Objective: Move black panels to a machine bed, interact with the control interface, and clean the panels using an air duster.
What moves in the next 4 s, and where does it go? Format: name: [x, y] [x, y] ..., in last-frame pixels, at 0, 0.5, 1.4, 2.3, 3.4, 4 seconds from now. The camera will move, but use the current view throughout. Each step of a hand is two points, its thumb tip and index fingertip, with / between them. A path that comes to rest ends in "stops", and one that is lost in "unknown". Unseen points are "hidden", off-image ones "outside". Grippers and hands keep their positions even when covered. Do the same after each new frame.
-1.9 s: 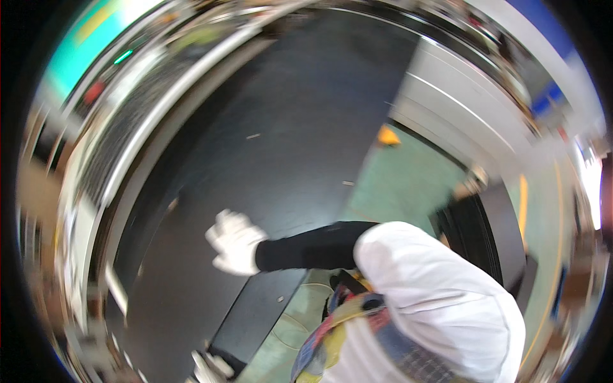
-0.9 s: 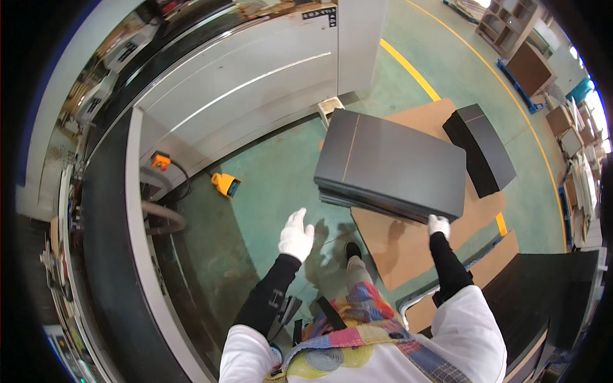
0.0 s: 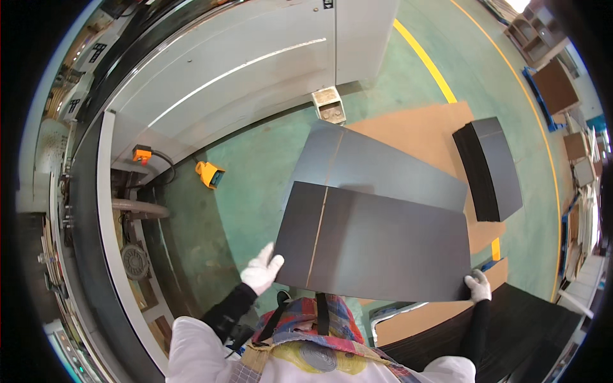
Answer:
black panel: [378, 244] [381, 184] [182, 230] [86, 229] [62, 189] [68, 185]
left hand: [279, 258]/[270, 242] [282, 164]/[294, 164] [106, 236]/[118, 244] [130, 297]/[118, 296] [84, 226]/[81, 232] [83, 206]/[82, 212]
right hand: [467, 277]/[473, 271] [489, 204]/[480, 191] [346, 77]/[335, 88] [96, 132]/[101, 123] [87, 179]/[82, 180] [90, 160]/[85, 161]

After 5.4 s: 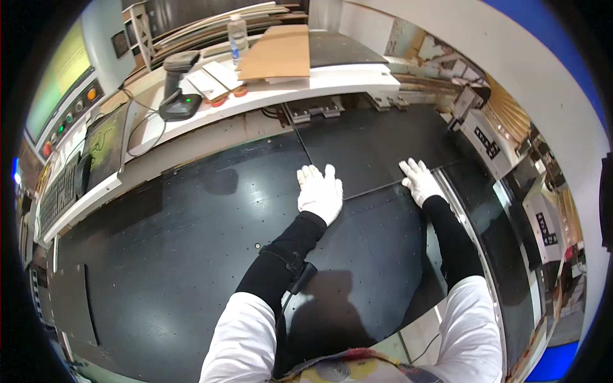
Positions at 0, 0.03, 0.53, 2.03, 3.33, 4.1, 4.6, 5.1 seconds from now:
black panel: [375, 148] [373, 150] [389, 169] hidden hidden hidden hidden hidden
left hand: [336, 182]/[326, 166] [334, 183]/[324, 169] [318, 289]/[305, 267] outside outside outside outside outside
right hand: [405, 180]/[402, 163] [402, 180]/[400, 163] [377, 261]/[381, 240] outside unknown

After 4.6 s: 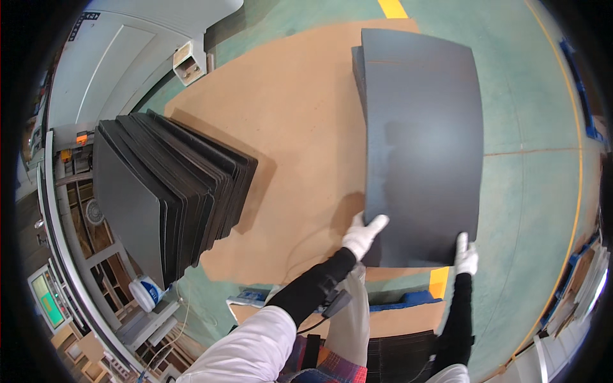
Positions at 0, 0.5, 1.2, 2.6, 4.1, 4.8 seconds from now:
bundle of black panels: [423, 148] [383, 191] [281, 329] [116, 199] stops
bundle of black panels: hidden [438, 68] [438, 68] [438, 68] [375, 157] [356, 275]
left hand: [384, 217]/[366, 212] [306, 251]/[302, 249] [246, 369]/[255, 342] [131, 288]/[130, 278] [316, 207]/[303, 209] [278, 333]/[271, 329]
right hand: [461, 234]/[467, 243] [451, 174]/[435, 190] [455, 287]/[450, 279] [195, 201]/[213, 179] [410, 231]/[414, 233] [428, 271]/[423, 278]

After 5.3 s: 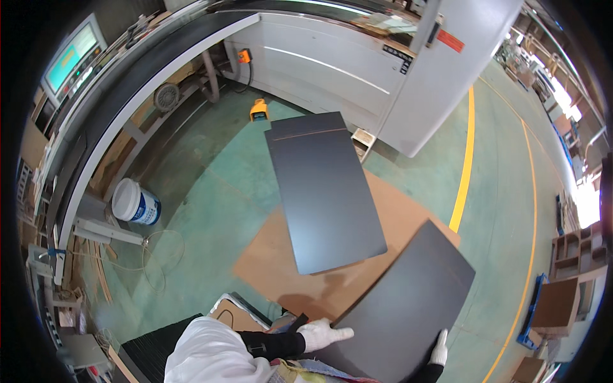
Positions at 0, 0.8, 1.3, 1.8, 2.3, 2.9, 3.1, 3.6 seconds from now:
bundle of black panels: [407, 306] [320, 185] [335, 182] stops
bundle of black panels: [433, 285] [433, 285] [433, 285] [433, 285] [428, 287] [424, 288] [420, 290] [414, 314]
left hand: [351, 333]/[326, 326] [296, 239]/[280, 253] [262, 269]/[269, 269] [349, 304]/[339, 299] [387, 304]/[374, 299] [381, 287]/[365, 286] [373, 292]/[358, 289] [371, 320]/[345, 321]
right hand: [445, 328]/[431, 338] [362, 183]/[375, 190] [392, 288]/[400, 289] [397, 345]/[395, 350] [408, 328]/[408, 337] [390, 326]/[389, 335] [394, 329]/[388, 338] [411, 333]/[402, 340]

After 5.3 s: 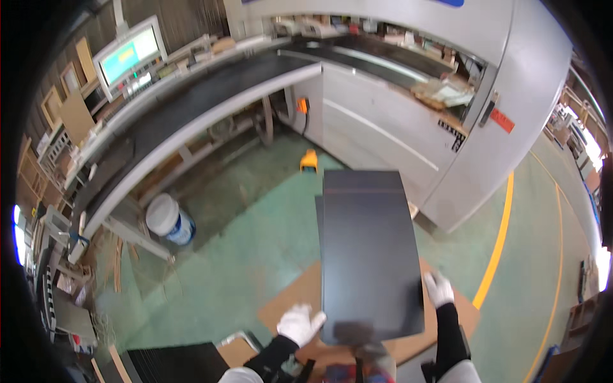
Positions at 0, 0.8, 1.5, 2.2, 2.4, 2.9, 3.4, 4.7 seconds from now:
bundle of black panels: [439, 354] [439, 354] [422, 357] [424, 364] [422, 373] outside [424, 353] [369, 241]
left hand: [324, 314]/[307, 308] outside/[338, 372] [388, 363]/[376, 352] [405, 372]/[388, 363] [407, 382]/[391, 370] outside [409, 363]/[386, 360] [310, 350]/[304, 347]
right hand: [426, 274]/[430, 275] outside outside outside outside outside outside [374, 329]/[379, 314]

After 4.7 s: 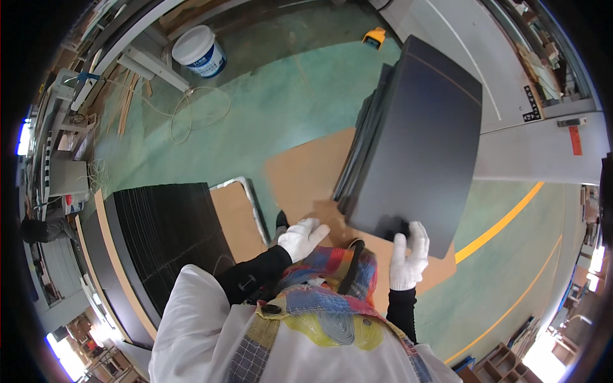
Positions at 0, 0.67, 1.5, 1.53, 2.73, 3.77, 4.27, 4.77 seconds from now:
bundle of black panels: [421, 148] [455, 140] [455, 140] [455, 140] hidden hidden hidden hidden
left hand: [324, 229]/[315, 223] [212, 209]/[214, 214] [212, 59]/[212, 65] [214, 52]/[214, 56] outside outside outside/[204, 6] [112, 38]/[110, 50]
right hand: [401, 238]/[413, 225] [376, 177]/[400, 164] [332, 25]/[344, 19] [329, 18]/[341, 13] outside outside outside outside

